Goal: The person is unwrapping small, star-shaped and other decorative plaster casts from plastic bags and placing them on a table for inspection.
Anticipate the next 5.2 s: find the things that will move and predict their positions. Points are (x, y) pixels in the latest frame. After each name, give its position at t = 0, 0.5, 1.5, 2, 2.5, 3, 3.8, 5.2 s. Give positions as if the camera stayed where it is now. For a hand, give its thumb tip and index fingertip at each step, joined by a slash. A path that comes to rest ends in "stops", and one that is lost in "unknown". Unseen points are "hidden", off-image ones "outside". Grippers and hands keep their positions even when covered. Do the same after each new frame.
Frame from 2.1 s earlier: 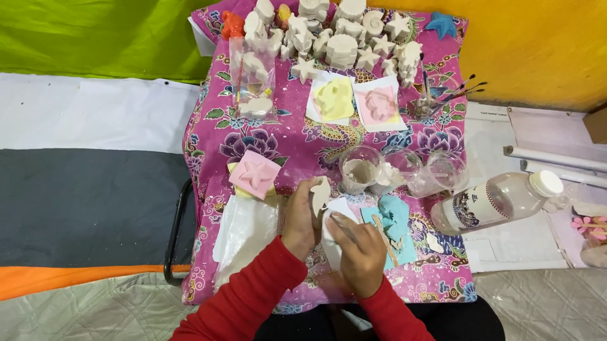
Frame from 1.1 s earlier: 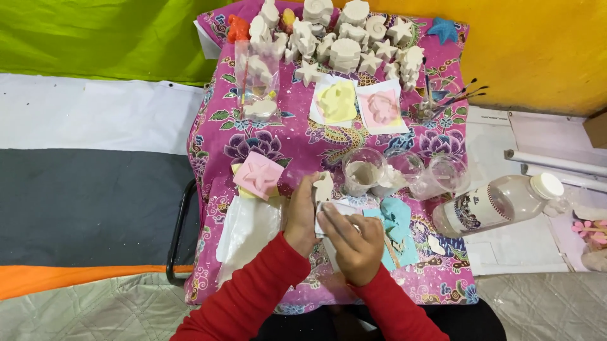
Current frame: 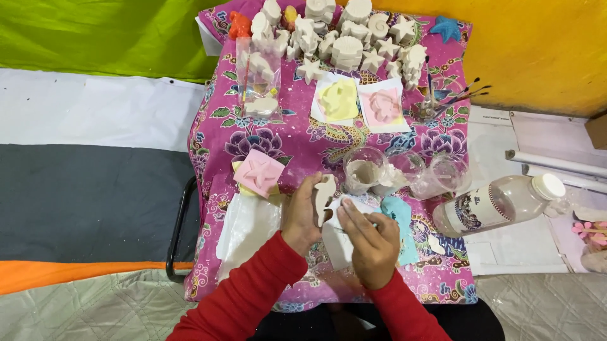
white plaster dolphin cast: (324, 197) (326, 202) (328, 197) (334, 196) (336, 196) (335, 195) (339, 205) (342, 206)
small metal scraping blade: (345, 228) (364, 195) (344, 211) (341, 215) (339, 219) (339, 217) (338, 224) (343, 228)
left hand: (320, 173)/(332, 179) (325, 179)/(337, 187) (329, 166)/(337, 180) (326, 180)/(333, 189) (332, 181)/(335, 195) (330, 181)/(337, 183) (330, 182)/(350, 190) (337, 178)/(352, 186)
right hand: (356, 217)/(341, 209) (361, 188)/(349, 181) (347, 210)/(334, 200) (356, 212)/(339, 199) (351, 222)/(340, 217) (354, 219)/(343, 214) (353, 217)/(341, 221) (357, 227)/(359, 237)

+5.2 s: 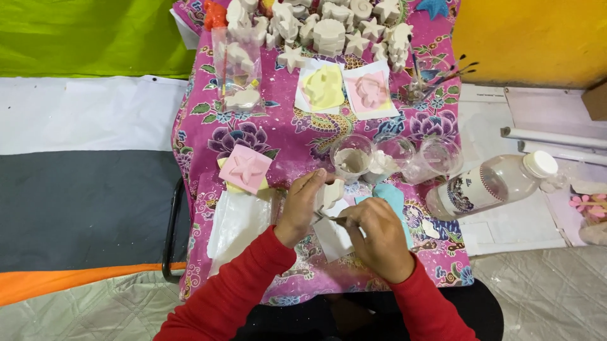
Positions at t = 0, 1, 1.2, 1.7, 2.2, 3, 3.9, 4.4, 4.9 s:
white plaster dolphin cast: (330, 196) (317, 197) (321, 202) (319, 196) (295, 200) (204, 196) (239, 202) (244, 203) (268, 196)
clear plastic bag: hidden hidden hidden hidden hidden (264, 238) (265, 239) (272, 230) (284, 214)
left hand: (323, 168)/(339, 175) (311, 179)/(316, 184) (319, 182)/(324, 191) (309, 188)/(321, 197) (280, 187)/(293, 184) (181, 190)/(205, 180) (225, 196)/(240, 196) (239, 194)/(252, 199) (261, 184)/(277, 195)
right hand: (346, 217)/(348, 227) (360, 214)/(350, 204) (327, 217)/(327, 196) (321, 226)/(327, 202) (321, 186)/(314, 179) (271, 203)/(276, 198) (281, 208)/(284, 200) (282, 188)/(286, 186) (311, 179)/(308, 177)

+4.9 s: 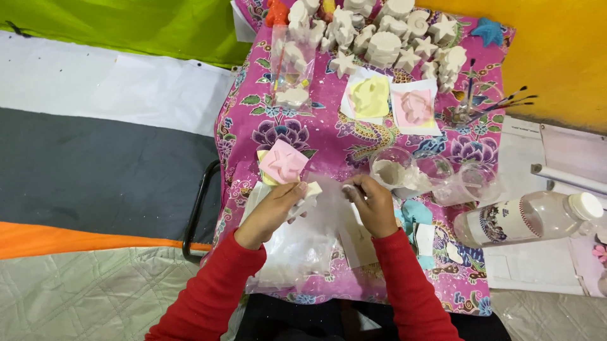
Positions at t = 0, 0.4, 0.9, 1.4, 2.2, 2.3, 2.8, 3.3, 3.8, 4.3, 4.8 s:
white plaster dolphin cast: (305, 196) (313, 192) (315, 191) (328, 218) (427, 201) (427, 194) (402, 197) (395, 218) (392, 226) (385, 214) (375, 221)
clear plastic bag: (318, 216) (321, 217) (325, 215) (325, 224) (337, 227) (339, 231) (342, 239) (341, 244) (343, 248) (351, 249) (347, 251)
left hand: (302, 184)/(313, 196) (309, 179)/(318, 192) (312, 181)/(321, 195) (321, 193)/(336, 207) (345, 218)/(348, 189) (347, 227)/(363, 203) (347, 235)/(364, 217) (357, 227)/(356, 221) (362, 227)/(356, 224) (374, 217)/(365, 215) (374, 210)/(365, 216)
right hand: (347, 186)/(345, 184) (341, 186)/(341, 184) (340, 196)/(344, 178) (334, 225)/(341, 211) (443, 205)/(458, 176) (442, 199)/(462, 166) (402, 210)/(415, 173) (394, 228)/(407, 202) (394, 237)/(406, 209) (394, 221)/(404, 199) (383, 222)/(389, 212)

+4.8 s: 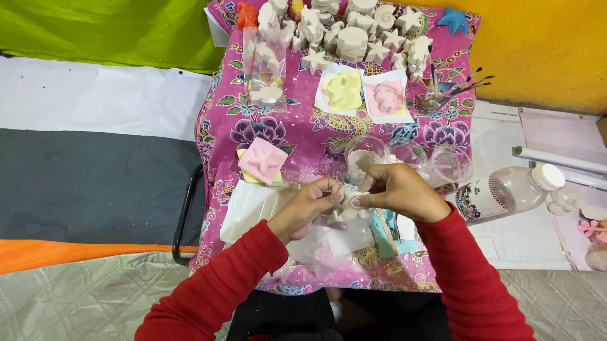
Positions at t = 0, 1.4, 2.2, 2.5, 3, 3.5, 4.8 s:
white plaster dolphin cast: (349, 204) (341, 189) (334, 205) (332, 209) (329, 206) (337, 204) (349, 202)
clear plastic bag: (323, 235) (321, 226) (312, 232) (314, 234) (310, 232) (317, 226) (326, 214)
left hand: (345, 192)/(338, 200) (338, 190)/(349, 168) (330, 203)/(341, 186) (333, 199)/(343, 190) (336, 188)/(336, 183) (324, 186)/(334, 163) (328, 200)/(321, 204)
right hand: (357, 205)/(363, 195) (362, 191)/(363, 187) (356, 206)/(360, 202) (355, 198)/(357, 195) (335, 202)/(341, 189) (353, 202)/(358, 191) (367, 204)/(371, 193)

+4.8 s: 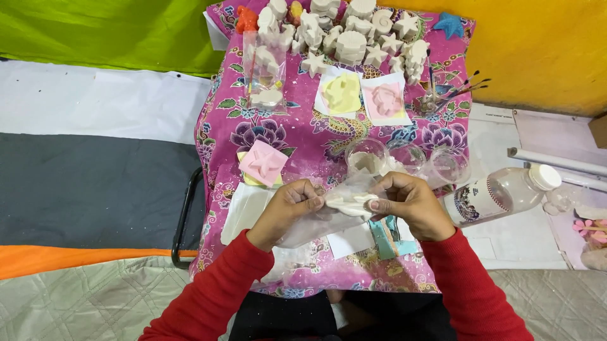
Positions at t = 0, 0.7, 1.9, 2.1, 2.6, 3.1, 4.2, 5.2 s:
white plaster dolphin cast: (350, 203) (344, 210) (344, 204) (347, 209) (342, 204) (348, 187) (374, 193) (350, 211)
clear plastic bag: (327, 214) (325, 219) (331, 210) (335, 217) (327, 211) (337, 191) (357, 195) (340, 214)
left hand: (329, 200)/(322, 205) (331, 215)/(338, 199) (332, 183)/(341, 192) (337, 198)/(346, 198) (343, 203)/(342, 191) (279, 165)/(326, 159) (324, 194)/(326, 186) (352, 211)/(356, 205)
right hand: (367, 205)/(371, 193) (368, 195)/(374, 202) (364, 188)/(365, 194) (367, 178)/(376, 188) (352, 204)/(354, 193) (364, 186)/(369, 181) (393, 200)/(394, 191) (364, 193)/(361, 184)

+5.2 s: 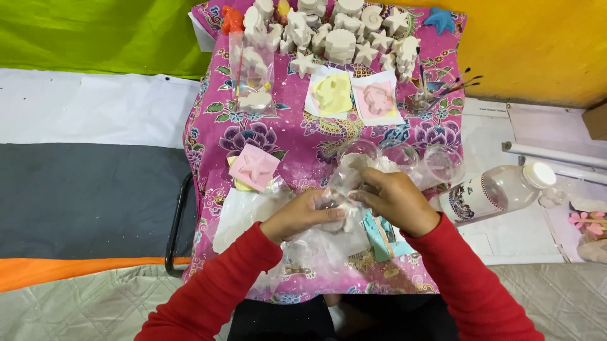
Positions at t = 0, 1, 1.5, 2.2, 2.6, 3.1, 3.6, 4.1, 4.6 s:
white plaster dolphin cast: (343, 214) (327, 197) (320, 219) (334, 202) (338, 197) (340, 200) (344, 193) (333, 198) (319, 194)
clear plastic bag: (333, 218) (324, 205) (319, 217) (349, 185) (362, 196) (360, 202) (364, 202) (353, 200) (340, 189)
left hand: (345, 214)/(349, 208) (326, 173)/(325, 177) (335, 182)/(328, 192) (327, 174)/(308, 150) (328, 204)/(316, 209) (327, 208)/(305, 209) (332, 210)/(323, 205) (329, 208)/(334, 188) (309, 191)/(309, 187)
right hand: (356, 195)/(354, 186) (327, 195)/(337, 185) (327, 203)/(339, 211) (335, 210)/(354, 190) (346, 211)/(364, 210) (357, 216)/(355, 210) (358, 212)/(363, 206) (355, 210)/(354, 207) (353, 213)/(350, 213)

